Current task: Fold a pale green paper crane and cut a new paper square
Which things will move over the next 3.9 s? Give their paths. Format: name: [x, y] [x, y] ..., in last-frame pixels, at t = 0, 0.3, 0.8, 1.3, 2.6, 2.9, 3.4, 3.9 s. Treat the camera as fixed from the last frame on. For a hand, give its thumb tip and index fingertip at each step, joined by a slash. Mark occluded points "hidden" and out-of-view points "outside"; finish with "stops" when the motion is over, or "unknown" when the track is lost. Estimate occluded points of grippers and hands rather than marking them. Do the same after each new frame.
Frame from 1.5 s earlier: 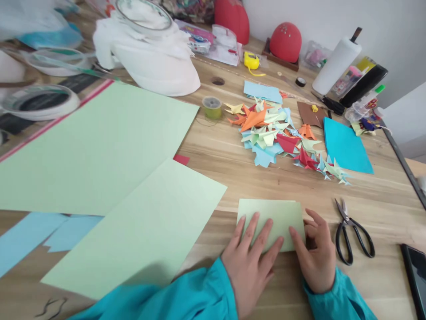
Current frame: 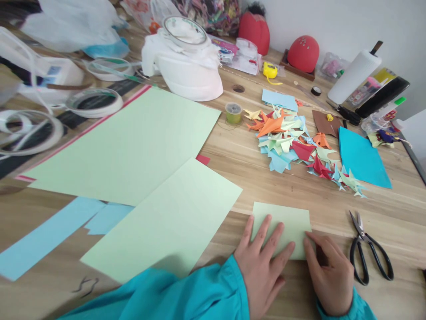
right hand: [307, 244]/[305, 236] [306, 243]/[304, 236] [307, 244]/[305, 236] [307, 243]/[304, 234] [294, 248]/[293, 226] [292, 247]/[292, 227] [296, 244]/[293, 229] [301, 243]/[293, 229]

